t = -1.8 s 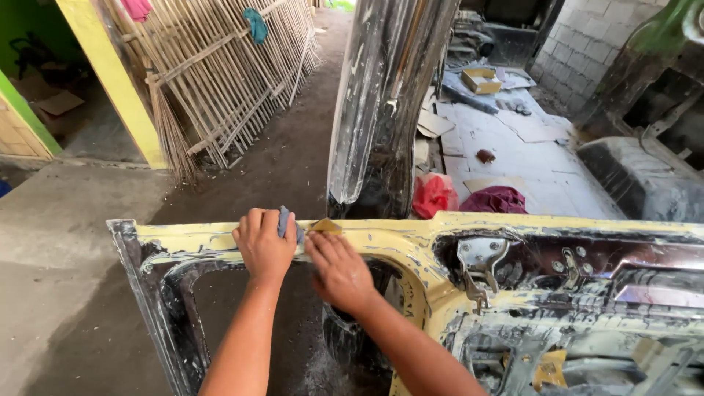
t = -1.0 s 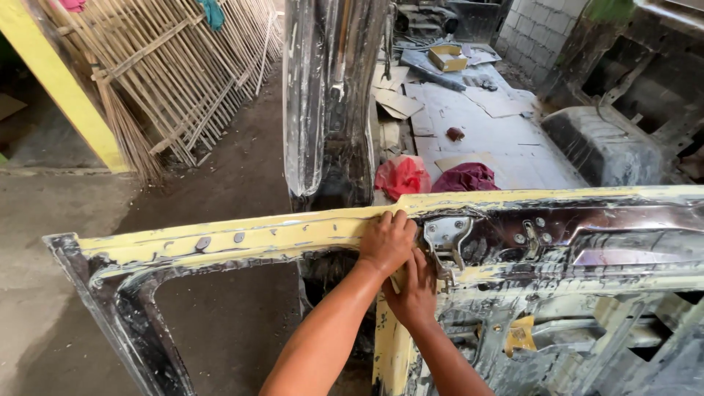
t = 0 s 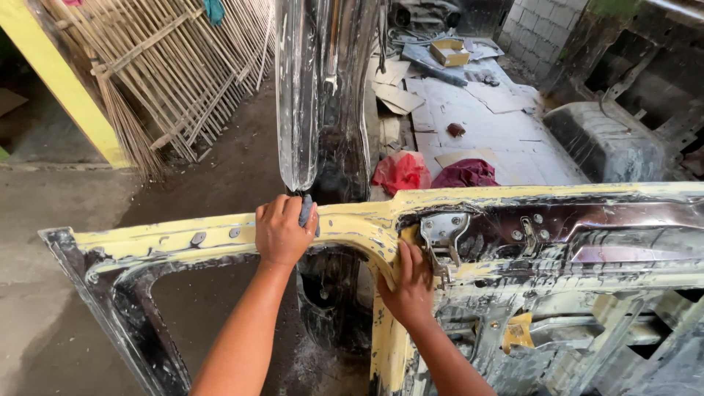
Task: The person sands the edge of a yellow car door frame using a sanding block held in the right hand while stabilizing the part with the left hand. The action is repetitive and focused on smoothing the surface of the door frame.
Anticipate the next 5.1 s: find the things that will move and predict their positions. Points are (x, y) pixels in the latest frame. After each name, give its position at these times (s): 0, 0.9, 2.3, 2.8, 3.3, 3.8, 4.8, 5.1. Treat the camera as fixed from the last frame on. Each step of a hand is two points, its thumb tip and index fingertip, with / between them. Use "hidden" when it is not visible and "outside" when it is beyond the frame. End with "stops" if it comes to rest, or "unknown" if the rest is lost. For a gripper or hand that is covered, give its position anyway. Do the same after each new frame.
yellow sandpaper piece: (409, 236) (314, 223) (333, 208) (294, 212) (343, 213) (392, 224) (285, 212) (383, 224)
small blue-gray rag: (307, 211) (270, 218) (240, 215) stops
left hand: (314, 205)/(301, 205) (273, 209)/(261, 214) (248, 207)/(234, 211) (244, 206)/(231, 210) stops
right hand: (382, 275)/(404, 244) (292, 270)/(300, 224) (317, 258)/(315, 223) (275, 261)/(272, 221) (306, 250)/(319, 216) (351, 256)/(371, 225) (267, 263)/(265, 225) (340, 255)/(359, 222)

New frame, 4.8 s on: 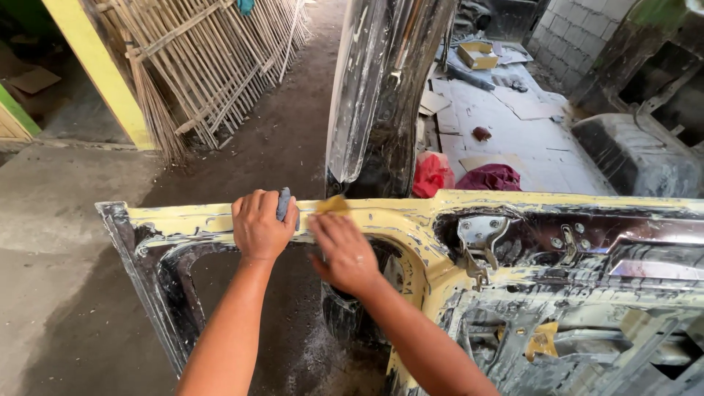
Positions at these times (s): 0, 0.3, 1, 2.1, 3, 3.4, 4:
yellow sandpaper piece: (333, 207) (432, 224) (443, 233) (448, 236) (438, 229) (339, 210) (340, 210)
small blue-gray rag: (285, 205) (284, 204) (286, 205) hidden (269, 208) stops
left hand: (293, 200)/(280, 202) (291, 198)/(278, 202) (291, 200)/(279, 203) (434, 220)/(432, 221) (272, 198)/(260, 206) stops
right hand: (312, 256)/(314, 218) (385, 253)/(407, 221) (395, 258)/(421, 228) (418, 260)/(435, 238) (402, 255)/(413, 229) (314, 258)/(312, 222) (319, 249)/(321, 222)

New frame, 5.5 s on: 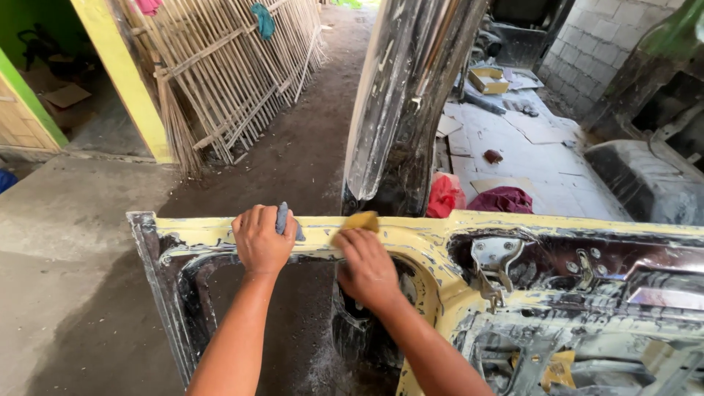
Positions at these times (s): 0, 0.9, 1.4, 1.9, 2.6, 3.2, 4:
yellow sandpaper piece: (361, 223) (446, 248) (453, 254) (350, 223) (323, 227) (411, 233) (299, 226)
small blue-gray rag: (285, 220) (328, 221) (383, 230) (279, 221) (269, 224) (265, 223) (214, 225)
left hand: (288, 214)/(277, 218) (333, 219)/(322, 217) (378, 227)/(378, 224) (281, 212)/(268, 216) (273, 216)/(260, 219) (270, 216)/(257, 219) (222, 219)/(208, 216)
right hand: (340, 267)/(340, 238) (410, 270)/(423, 246) (418, 278)/(437, 253) (335, 266)/(333, 236) (291, 273)/(297, 236) (365, 260)/(386, 231) (261, 267)/(272, 235)

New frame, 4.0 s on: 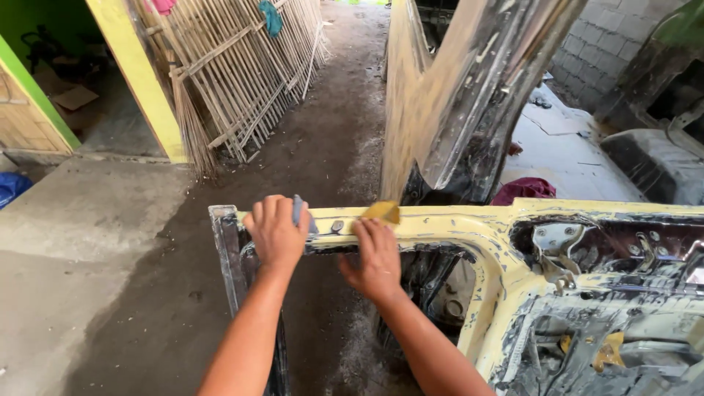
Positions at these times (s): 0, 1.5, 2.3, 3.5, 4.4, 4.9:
yellow sandpaper piece: (381, 213) (465, 224) (440, 214) (395, 219) (413, 224) (450, 227)
small blue-gray rag: (300, 212) (372, 222) (277, 218) stops
left hand: (308, 207)/(296, 204) (368, 219)/(366, 214) (283, 209)/(269, 212) stops
right hand: (344, 252)/(358, 221) (421, 252)/(440, 226) (394, 255)/(414, 217) (366, 259)/(373, 228) (369, 260)/(386, 228) (404, 266)/(413, 233)

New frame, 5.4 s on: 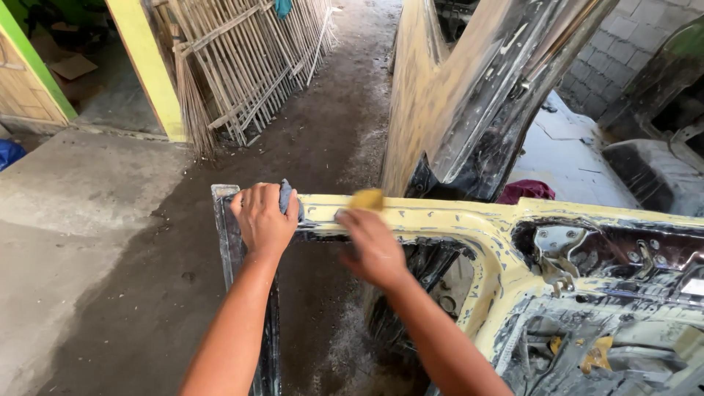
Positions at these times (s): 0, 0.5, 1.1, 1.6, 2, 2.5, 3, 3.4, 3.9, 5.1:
yellow sandpaper piece: (366, 202) (483, 215) (300, 194) (437, 203) (385, 198) (334, 186) (360, 199) (442, 208) (347, 196) (312, 199)
small blue-gray rag: (287, 198) (267, 198) (244, 198) (256, 198) (277, 195) stops
left hand: (294, 191)/(279, 191) (415, 205)/(416, 202) (248, 190)/(235, 190) (260, 191)/(246, 191) (285, 189)/(274, 192) (284, 187)/(272, 189) (283, 188)/(272, 190) stops
right hand: (343, 250)/(340, 215) (437, 241)/(457, 214) (279, 247)/(278, 207) (395, 231)/(413, 210) (355, 240)/(367, 206) (296, 249)/(316, 200) (330, 256)/(340, 213) (408, 247)/(423, 214) (325, 253)/(329, 209) (292, 264)/(290, 214)

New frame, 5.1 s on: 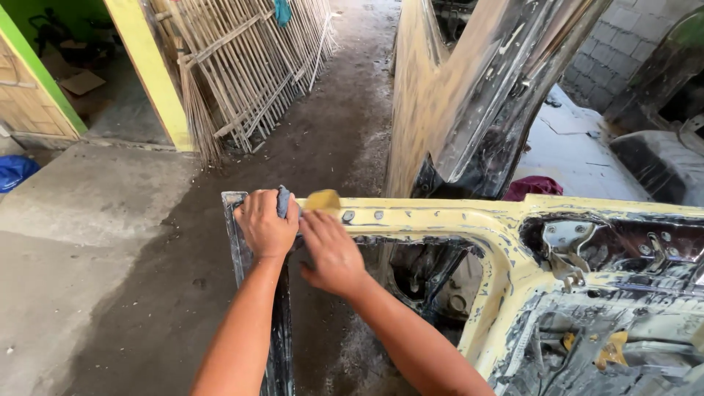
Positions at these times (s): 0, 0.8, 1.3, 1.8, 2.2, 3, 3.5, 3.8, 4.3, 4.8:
yellow sandpaper piece: (322, 204) (327, 203) (484, 211) (440, 205) (295, 200) (342, 202) (337, 204) (323, 206) (391, 200) (384, 200)
small blue-gray rag: (284, 201) (282, 202) (437, 199) (282, 200) (245, 213) (247, 215) (244, 212) (244, 215) (241, 216) (307, 211)
left hand: (291, 198)/(278, 197) (289, 200)/(278, 200) (434, 203)/(428, 195) (290, 199)/(279, 193) (247, 205)/(233, 204) (249, 206)/(236, 205) (248, 208)/(233, 205) (247, 208)/(232, 206) (245, 208)/(231, 208) (311, 205)/(298, 205)
right hand: (305, 268)/(302, 219) (307, 260)/(312, 216) (441, 242)/(463, 212) (403, 241)/(422, 212) (285, 255)/(277, 214) (327, 249)/(325, 216) (315, 251)/(318, 214) (302, 263)/(302, 216) (369, 262)/(374, 214) (371, 246)/(368, 216)

